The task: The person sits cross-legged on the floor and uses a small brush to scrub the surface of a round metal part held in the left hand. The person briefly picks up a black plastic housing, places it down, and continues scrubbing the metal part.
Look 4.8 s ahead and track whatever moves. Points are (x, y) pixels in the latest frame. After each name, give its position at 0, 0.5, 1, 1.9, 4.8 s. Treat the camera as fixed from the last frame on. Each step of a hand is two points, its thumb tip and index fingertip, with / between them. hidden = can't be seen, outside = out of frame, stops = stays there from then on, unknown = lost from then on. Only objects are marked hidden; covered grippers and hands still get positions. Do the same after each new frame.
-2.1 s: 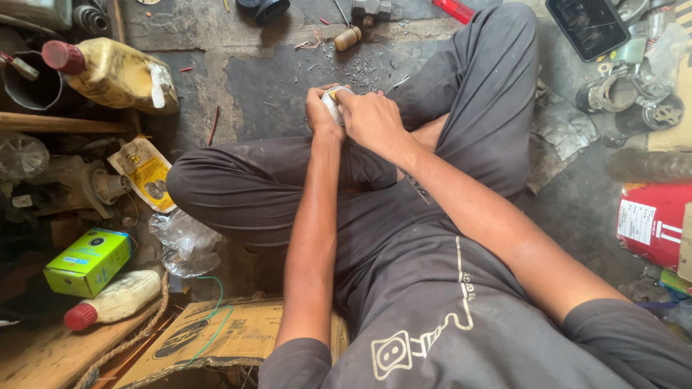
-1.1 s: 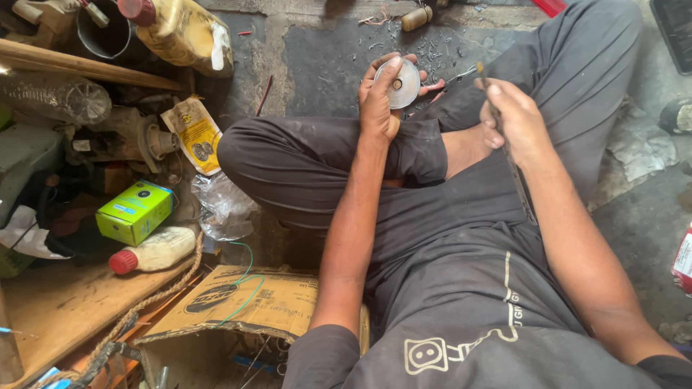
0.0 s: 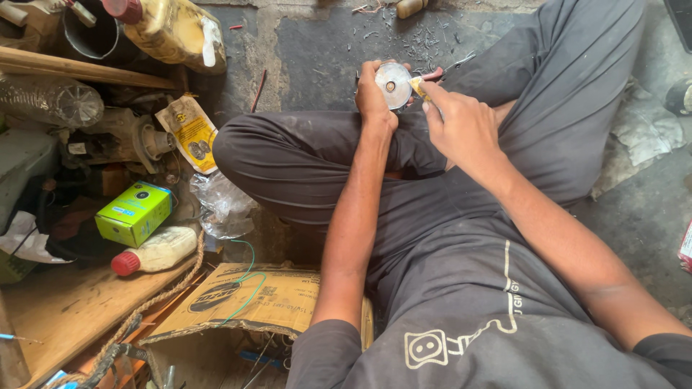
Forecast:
round silver metal horn part: (393, 85) (393, 89) (392, 85) (382, 82) (339, 39)
long flat metal blade with yellow tip: (450, 135) (442, 141) (450, 142) (439, 150) (450, 87)
left hand: (374, 61)/(392, 59) (378, 64)/(397, 63) (376, 62)/(393, 61) (359, 62)/(385, 55) (324, 24)/(346, 23)
right hand: (425, 104)/(421, 82) (427, 104)/(423, 82) (427, 102)/(424, 76) (411, 95)/(409, 59) unknown

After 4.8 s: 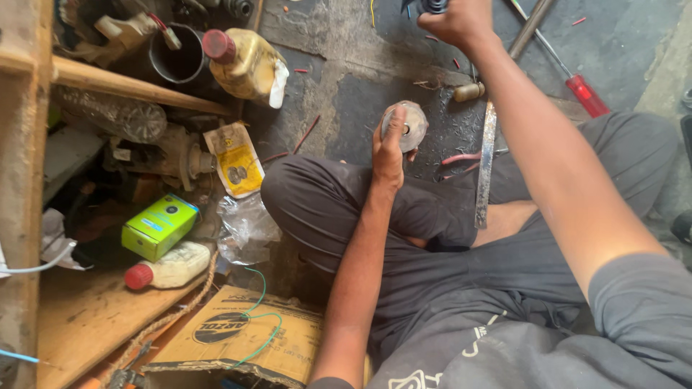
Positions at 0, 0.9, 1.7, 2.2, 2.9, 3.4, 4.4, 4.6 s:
round silver metal horn part: (404, 126) (440, 173) (468, 167) (491, 164) (502, 170) (492, 169) (492, 175) (492, 179)
black plastic spiral horn housing: hidden (463, 170) (481, 161) (485, 182) (493, 186) (475, 182) (474, 186) (475, 192)
left hand: (395, 112)/(414, 114) (423, 144)/(451, 128) (458, 154)/(457, 137) (488, 182)/(482, 138) (492, 194)/(484, 138) (453, 148)/(483, 151) (459, 150)/(487, 166) (465, 155)/(493, 172)

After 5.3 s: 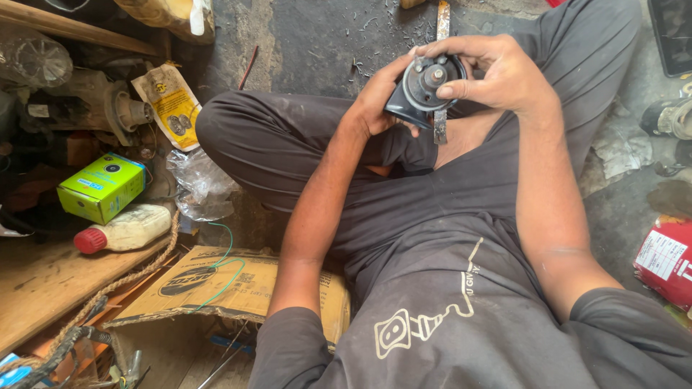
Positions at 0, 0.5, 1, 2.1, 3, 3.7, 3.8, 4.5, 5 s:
round silver metal horn part: (434, 80) (431, 60) (436, 62) (425, 71) (413, 31) (431, 73) (446, 68) (447, 69) (442, 72)
black plastic spiral horn housing: (417, 95) (413, 78) (417, 79) (416, 83) (414, 53) (417, 72) stops
left hand: (412, 47)/(442, 71) (401, 35)/(436, 55) (401, 38)/(437, 40) (430, 82)/(437, 41) (413, 55)/(408, 16) (431, 78)/(420, 40) (406, 48)/(416, 16) (415, 56)/(426, 30) (408, 42)/(422, 31)
right hand: (442, 93)/(433, 54) (429, 74)/(455, 47) (420, 77)/(442, 37) (421, 95)/(431, 49) (463, 86)/(501, 8) (423, 100)/(437, 38) (427, 91)/(446, 31) (425, 86)/(450, 22) (428, 93)/(445, 39)

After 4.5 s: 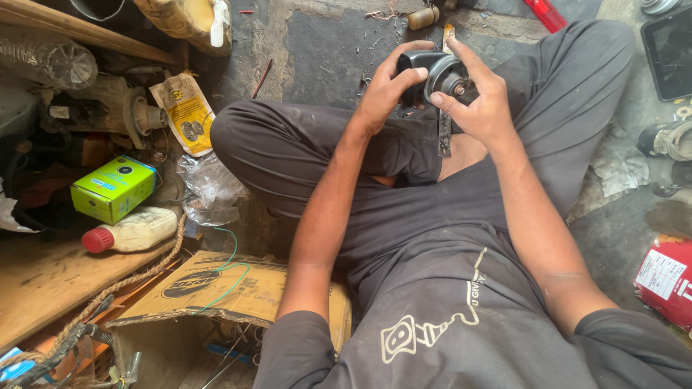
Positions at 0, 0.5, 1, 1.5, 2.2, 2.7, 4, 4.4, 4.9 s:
round silver metal horn part: (451, 83) (447, 86) (443, 80) (438, 82) (452, 79) (456, 83) (397, 98) (376, 77) (376, 68)
long flat metal blade with yellow tip: (446, 93) (446, 93) (446, 93) (446, 93) (446, 93) (446, 93) (446, 93) (437, 95) (483, 150)
black plastic spiral horn housing: (423, 76) (422, 81) (418, 76) (417, 77) (428, 67) (427, 70) (314, 27) stops
left hand: (421, 71)/(431, 47) (415, 57)/(428, 47) (407, 53)/(424, 46) (407, 50)/(425, 45) (439, 87)/(431, 42) (442, 92)/(431, 48) (389, 68)/(408, 64) (360, 52)/(383, 54) (348, 44)/(384, 42)
right hand: (430, 99)/(455, 40) (433, 105)/(450, 55) (436, 101)/(454, 68) (440, 100)/(445, 69) (448, 106)/(462, 49) (454, 104)/(461, 49) (477, 43)/(474, 27) (427, 81)/(442, 39) (459, 125)/(468, 91)

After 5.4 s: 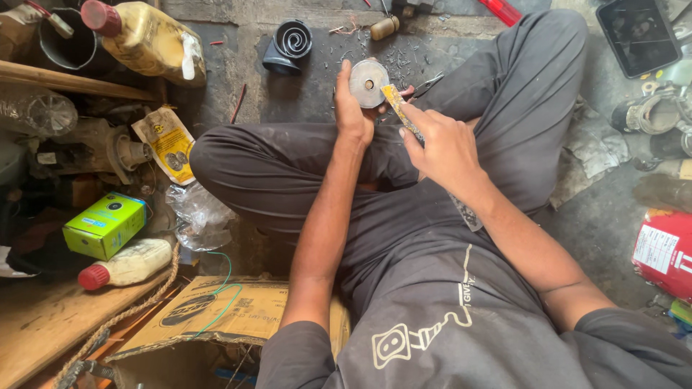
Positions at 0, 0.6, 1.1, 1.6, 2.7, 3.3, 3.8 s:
long flat metal blade with yellow tip: (430, 158) (424, 156) (423, 151) (417, 150) (415, 151) (416, 150) (421, 159)
left hand: (343, 65)/(374, 61) (345, 76)/(365, 56) (346, 77)/(367, 58) (342, 80)/(363, 64) (338, 69)/(359, 68) (349, 69)/(377, 75) (346, 66)/(371, 69)
right hand: (405, 134)/(403, 107) (399, 129)/(397, 104) (396, 123)/(395, 93) (390, 126)/(392, 96) stops

